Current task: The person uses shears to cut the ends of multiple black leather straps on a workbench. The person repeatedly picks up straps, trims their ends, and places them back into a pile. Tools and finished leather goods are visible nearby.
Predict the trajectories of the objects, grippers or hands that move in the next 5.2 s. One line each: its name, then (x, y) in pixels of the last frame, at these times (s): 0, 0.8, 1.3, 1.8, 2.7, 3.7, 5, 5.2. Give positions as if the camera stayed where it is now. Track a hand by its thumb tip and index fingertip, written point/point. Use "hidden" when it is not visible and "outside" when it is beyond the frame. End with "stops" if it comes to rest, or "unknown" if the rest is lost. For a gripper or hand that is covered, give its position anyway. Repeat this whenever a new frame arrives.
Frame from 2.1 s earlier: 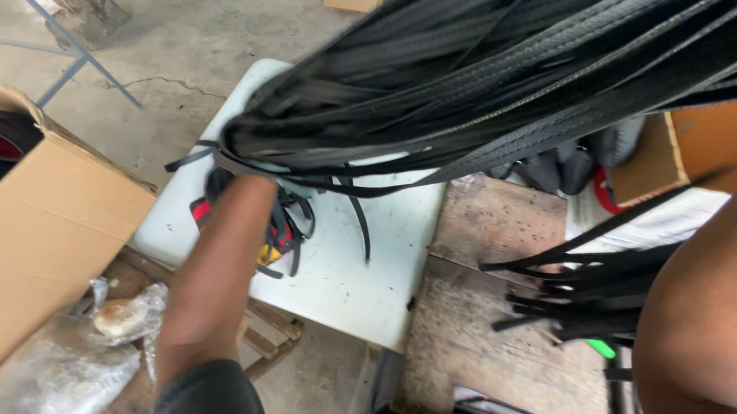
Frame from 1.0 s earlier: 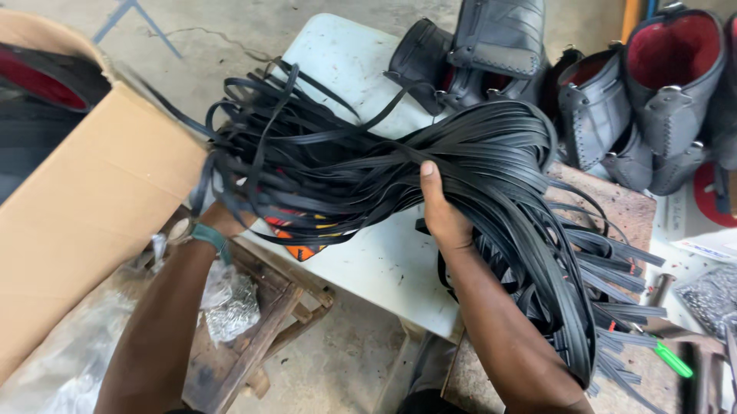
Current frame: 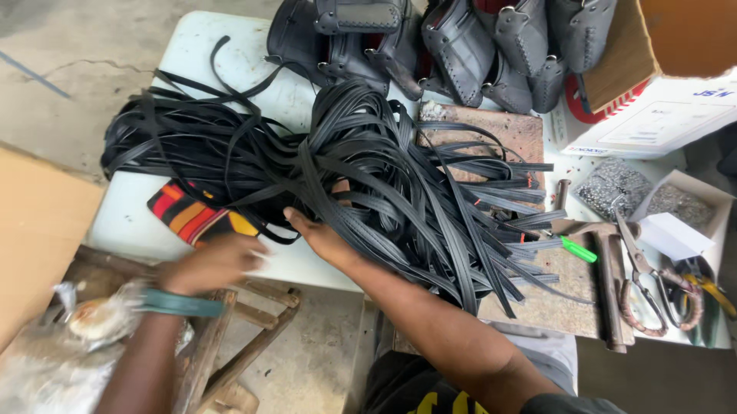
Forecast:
bundle of black leather straps: (328, 173) (334, 168) (319, 159) (302, 177) (346, 174) (339, 172) (342, 154) (343, 143)
left hand: (268, 260)/(268, 251) (293, 197)/(300, 187) (294, 113)/(260, 114) (231, 147)/(217, 151) (377, 307)/(364, 295) (366, 321)/(354, 308) (411, 311)/(406, 292) (409, 291)/(401, 270)
right hand: (289, 210)/(296, 196) (322, 92)/(329, 79) (303, 125)/(317, 128) (334, 150)/(326, 127) (464, 184)/(441, 154) (437, 173)/(448, 130) (441, 216)/(450, 193) (452, 179)/(471, 146)

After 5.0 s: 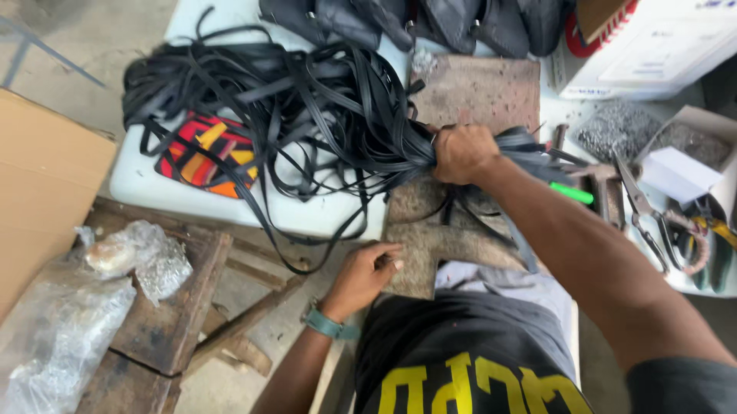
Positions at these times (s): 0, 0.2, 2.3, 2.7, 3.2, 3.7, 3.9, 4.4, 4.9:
bundle of black leather straps: (334, 109) (328, 91) (325, 72) (344, 138) (362, 143) (335, 162) (333, 155) (341, 158) (341, 158)
black leather strap: hidden hidden hidden hidden hidden (468, 131) (415, 141) (434, 132) (478, 95)
left hand: (401, 259)/(398, 243) (400, 242)/(394, 223) (536, 223)/(527, 230) (449, 336)/(462, 313) (421, 98)/(425, 70) (338, 177)/(331, 156) (338, 182)/(331, 157) (360, 131)/(359, 127) (354, 144)/(351, 139)
right hand: (435, 169)/(446, 147) (439, 124)/(459, 89) (437, 56)/(435, 16) (455, 235)/(455, 167) (447, 181)/(450, 170) (467, 136)/(484, 151) (406, 163)/(416, 142) (431, 139)/(430, 143) (483, 118)/(480, 87)

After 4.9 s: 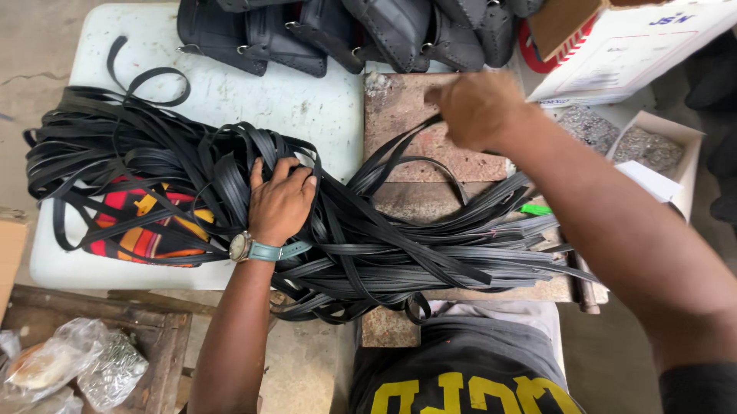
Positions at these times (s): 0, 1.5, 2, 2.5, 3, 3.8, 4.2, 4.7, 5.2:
large shears with wrapped handles: (611, 223) (611, 223) (614, 224) (725, 243) (584, 200) (574, 225) (573, 224) (582, 233) (612, 237)
black leather strap: (438, 117) (502, 123) (513, 69) (497, 121) (558, 153) (555, 176) (561, 171) (551, 170) (439, 58)
left hand: (314, 180)/(309, 173) (498, 145)/(488, 136) (507, 90)/(503, 92) (497, 129)/(501, 123) (563, 156)/(552, 145) (560, 181)/(542, 145) (564, 184)/(554, 145) (560, 197)/(561, 139) (471, 53)/(463, 38)
right hand: (446, 142)/(439, 108) (650, 260)/(663, 241) (603, 266)/(618, 238) (617, 258)/(643, 260) (524, 213)/(518, 215) (518, 245)/(524, 246) (523, 240)/(519, 249) (542, 261)/(554, 262) (559, 259)/(551, 259)

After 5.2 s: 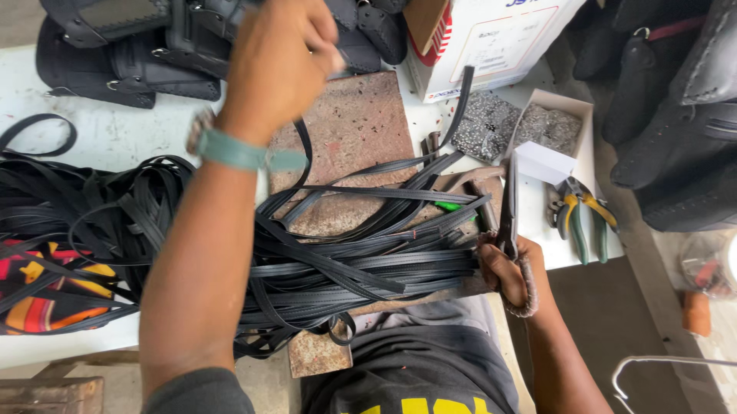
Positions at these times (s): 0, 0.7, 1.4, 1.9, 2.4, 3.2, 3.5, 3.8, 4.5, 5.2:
large shears with wrapped handles: (509, 224) (499, 198) (358, 186) (467, 157) (476, 165) (448, 191) (452, 199) (455, 202) (473, 215) (479, 210)
black leather strap: (309, 69) (377, 60) stops
black leather strap: hidden (355, 122) (268, 52) (368, 142) (403, 152) (447, 154) (447, 163) (440, 166) (347, 100) (305, 36)
left hand: (340, 60)/(326, 45) (355, 140)/(358, 137) (270, 41)/(290, 38) (367, 155)/(379, 128) (401, 163)/(394, 147) (444, 160)/(434, 154) (440, 165)/(426, 126) (428, 174)/(431, 117) (352, 90)/(346, 76) (403, 207)/(393, 192)
right hand: (484, 248)/(478, 249) (438, 220)/(451, 223) (324, 215)/(346, 211) (415, 174)/(411, 179) (420, 190)/(439, 206) (423, 218)/(429, 223) (430, 226)/(435, 231) (445, 244)/(453, 235) (459, 243)/(457, 247) (466, 234)/(467, 253)

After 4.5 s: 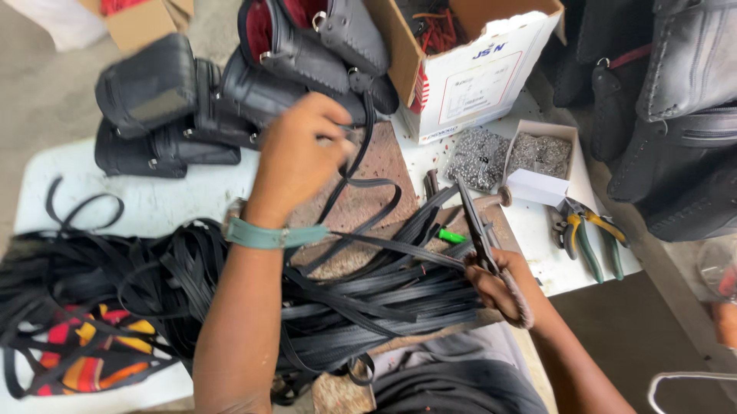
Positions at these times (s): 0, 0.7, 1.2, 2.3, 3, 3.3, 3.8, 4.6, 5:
large shears with wrapped handles: (481, 244) (488, 237) (494, 236) (507, 196) (454, 234) (461, 248) (473, 245) (512, 209) (512, 209)
black leather strap: (343, 155) (305, 125) stops
black leather strap: hidden (422, 218) (363, 153) (438, 212) (439, 197) (436, 212) (439, 215) (437, 202) (436, 204)
left hand: (347, 146)/(340, 136) (412, 242)/(402, 229) (371, 173)/(372, 176) (435, 219)/(429, 213) (439, 201)/(431, 196) (434, 212)/(418, 172) (438, 222)/(434, 169) (436, 205)/(414, 176) (437, 207)/(417, 176)
right hand: (470, 273)/(469, 276) (476, 263)/(480, 282) (481, 261)/(478, 272) (449, 213)/(473, 223) (432, 257)/(438, 262) (443, 276)/(449, 274) (472, 281)/(476, 277) (528, 216)/(551, 204) (537, 213)/(554, 207)

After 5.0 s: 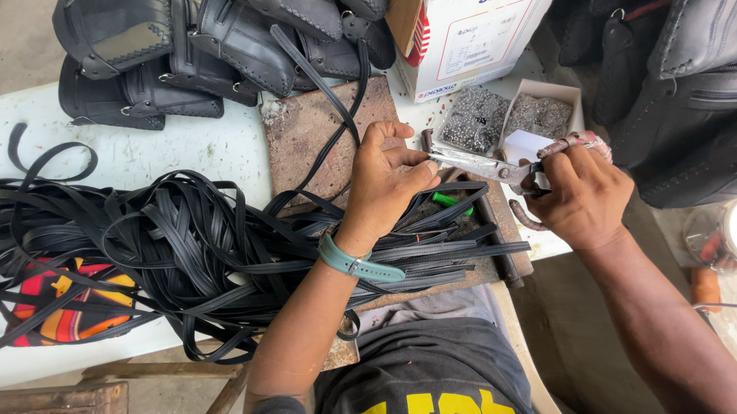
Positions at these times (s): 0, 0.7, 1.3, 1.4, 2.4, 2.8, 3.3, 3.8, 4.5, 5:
large shears with wrapped handles: (507, 173) (521, 208) (517, 190) (520, 186) (431, 194) (431, 193) (442, 201) (453, 202) (502, 192) (383, 185)
black leather strap: (431, 162) (289, 67) (345, 63) (345, 63) (345, 63) (345, 63) (345, 63) (345, 63) (345, 63) hidden
black leather strap: hidden hidden (415, 188) (407, 183) (411, 147) (413, 156) (421, 162) (426, 166) (335, 61) hidden
black leather strap: hidden hidden hidden hidden hidden hidden hidden hidden (409, 187) (346, 151)
left hand: (431, 166)/(411, 133) outside (404, 203)/(406, 200) (402, 193)/(403, 187) (409, 152)/(405, 140) (412, 159)/(395, 142) (411, 169)/(396, 125) (415, 173)/(409, 115) (391, 189)/(391, 186) (345, 159)/(356, 153)
right hand: (532, 177)/(550, 171) (492, 220)/(509, 228) (485, 206)/(485, 219) (482, 200)/(478, 208) (411, 216)/(416, 217) (411, 218)/(413, 223) (424, 229)/(429, 231) (448, 235)/(465, 238) (475, 216)/(483, 232) (341, 218)/(361, 204)

